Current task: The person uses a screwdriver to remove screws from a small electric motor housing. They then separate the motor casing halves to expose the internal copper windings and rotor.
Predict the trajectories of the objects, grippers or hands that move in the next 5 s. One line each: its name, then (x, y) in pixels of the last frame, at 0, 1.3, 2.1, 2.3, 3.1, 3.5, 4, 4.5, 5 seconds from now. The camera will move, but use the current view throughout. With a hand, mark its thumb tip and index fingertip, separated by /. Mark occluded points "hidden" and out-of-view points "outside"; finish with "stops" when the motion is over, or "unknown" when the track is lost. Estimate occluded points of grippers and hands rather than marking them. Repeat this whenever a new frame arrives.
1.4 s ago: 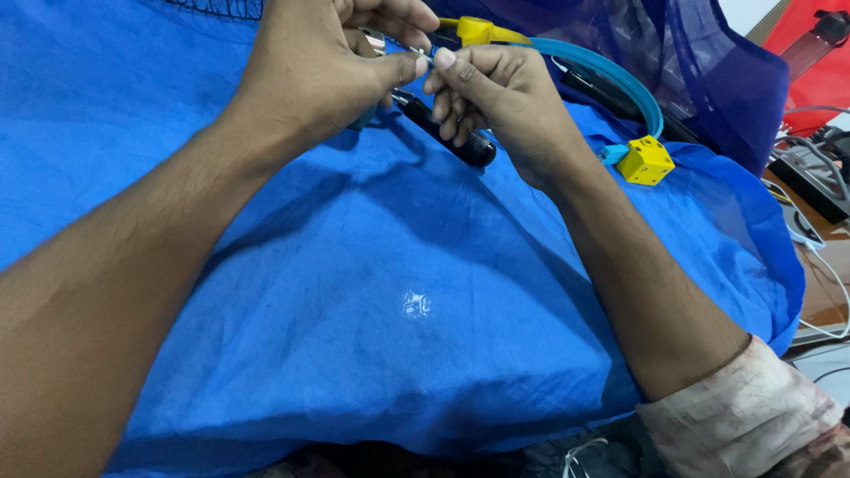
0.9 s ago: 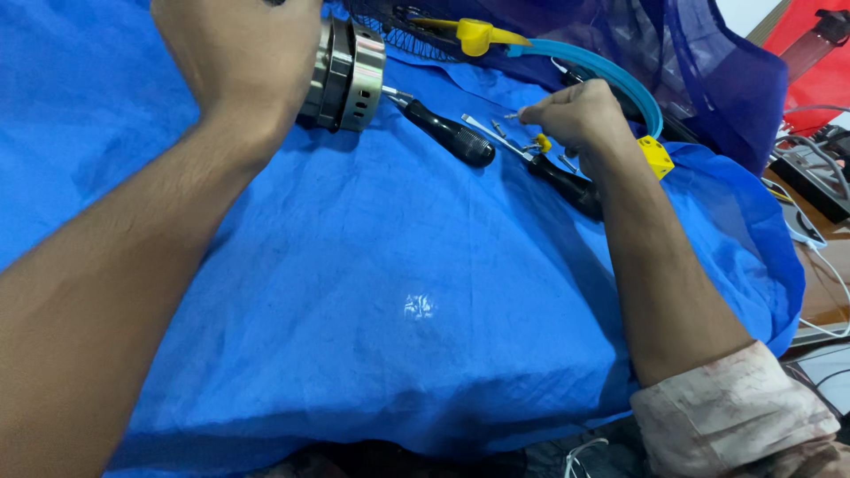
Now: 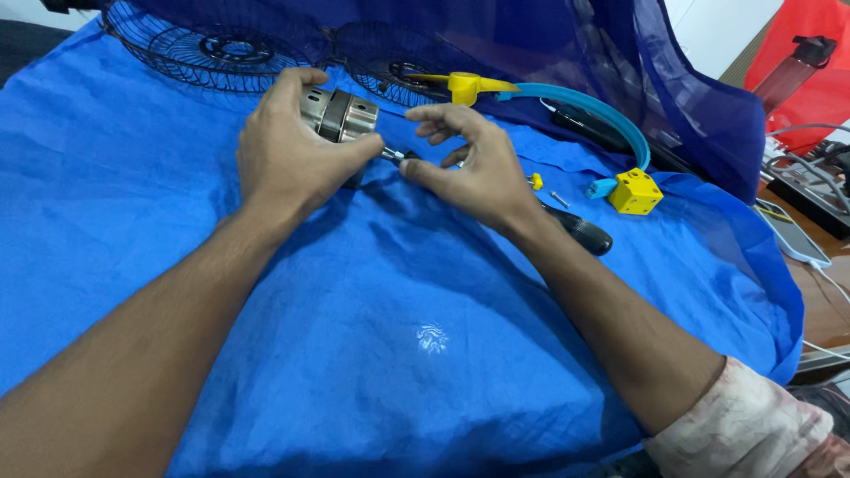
metal front motor casing half: (359, 119) (370, 135) (362, 121) (363, 121) (366, 143) (371, 151) (386, 154) (442, 145) (440, 121)
metal rear motor casing half: (313, 109) (319, 110) (313, 106) (314, 107) (308, 100) (301, 98) (288, 104) (288, 106) (281, 133)
motor core with copper windings and rotor: (335, 114) (339, 116) (335, 111) (335, 112) (326, 132) (321, 134) (323, 134) (323, 120) (305, 107)
left hand: (370, 141)/(318, 79) (372, 139)/(334, 75) (369, 140)/(334, 79) (372, 141)/(337, 80) (335, 102)/(327, 83) (325, 102)/(328, 88) (332, 110)/(328, 83) (332, 129)/(319, 63) (295, 88)/(273, 69)
right hand: (409, 171)/(415, 118) (372, 191)/(387, 93) (344, 175)/(362, 86) (346, 177)/(367, 90) (340, 177)/(370, 101) (348, 180)/(375, 114) (373, 180)/(379, 107) (428, 165)/(426, 75) (433, 155)/(447, 57)

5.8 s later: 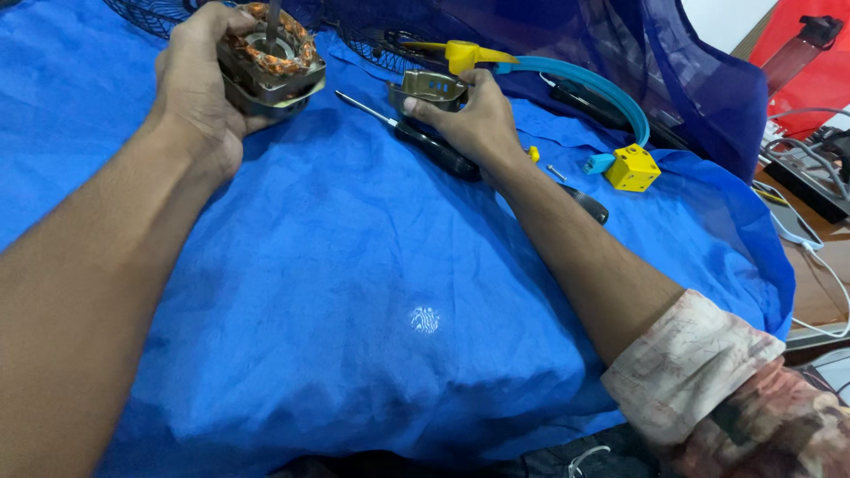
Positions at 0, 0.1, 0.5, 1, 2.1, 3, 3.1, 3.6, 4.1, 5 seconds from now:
metal rear motor casing half: (270, 101) (265, 98) (274, 102) (283, 111) (317, 78) (348, 43) (348, 41) (343, 66) (320, 92) (288, 71)
motor core with copper windings and rotor: (272, 57) (270, 54) (280, 58) (320, 87) (345, 99) (370, 76) (369, 74) (365, 98) (351, 114) (344, 100)
left hand: (241, 17)/(267, 20) (240, 17)/(267, 15) (257, 35)/(271, 31) (319, 76)/(310, 47) (348, 145)/(355, 57) (292, 4)/(323, 32) (309, 21)/(344, 43) (337, 56)/(323, 42) (353, 77)/(335, 29) (290, 26)/(309, 42)
right hand: (408, 107)/(462, 77) (404, 114)/(460, 82) (414, 113)/(460, 89) (422, 78)/(419, 72) (356, 130)/(357, 156) (380, 107)/(372, 118) (380, 106)/(369, 115) (366, 104)/(359, 124) (357, 119)/(347, 133) (369, 114)/(362, 136)

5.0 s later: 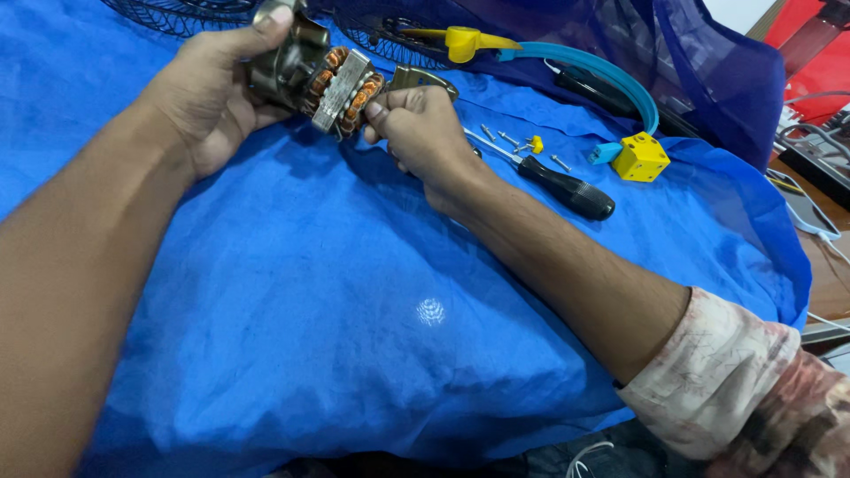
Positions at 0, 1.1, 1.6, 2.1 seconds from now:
metal rear motor casing half: (284, 62) (279, 65) (320, 79) (324, 95)
motor core with copper windings and rotor: (343, 92) (388, 102) (394, 102) hidden
left hand: (285, 16)/(305, 33) (254, 39)/(286, 36) (303, 59)/(323, 59) (309, 36)/(352, 71)
right hand: (369, 106)/(362, 129) (418, 112)/(417, 118) (419, 67)/(423, 47) (327, 103)/(329, 63)

